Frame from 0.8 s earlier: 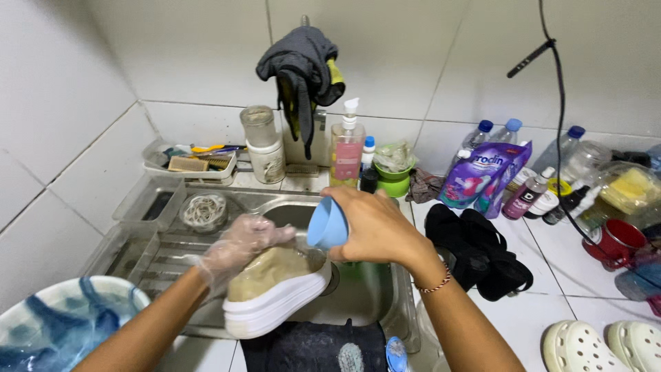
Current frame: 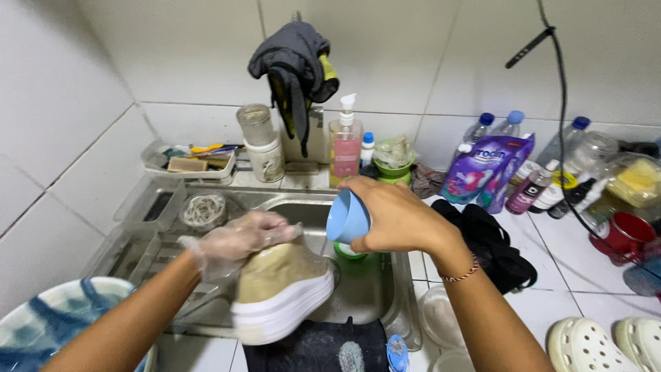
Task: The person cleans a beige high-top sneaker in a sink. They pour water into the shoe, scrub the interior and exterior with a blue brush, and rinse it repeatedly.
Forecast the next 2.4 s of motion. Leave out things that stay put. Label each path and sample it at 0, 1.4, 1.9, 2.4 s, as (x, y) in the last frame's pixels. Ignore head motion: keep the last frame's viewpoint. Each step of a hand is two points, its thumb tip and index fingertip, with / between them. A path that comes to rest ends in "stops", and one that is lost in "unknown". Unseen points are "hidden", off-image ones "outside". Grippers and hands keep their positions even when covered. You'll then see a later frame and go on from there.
beige high-top sneaker: (281, 291) (291, 337) (292, 342) (305, 343)
light blue plastic cup: (349, 217) (328, 286) (381, 235) (418, 257)
left hand: (311, 244)/(292, 261) outside (267, 363)/(248, 333) (284, 359)/(287, 359)
right hand: (356, 253)/(340, 193) (350, 307)/(320, 270) (390, 266)/(388, 220) (375, 280)/(396, 258)

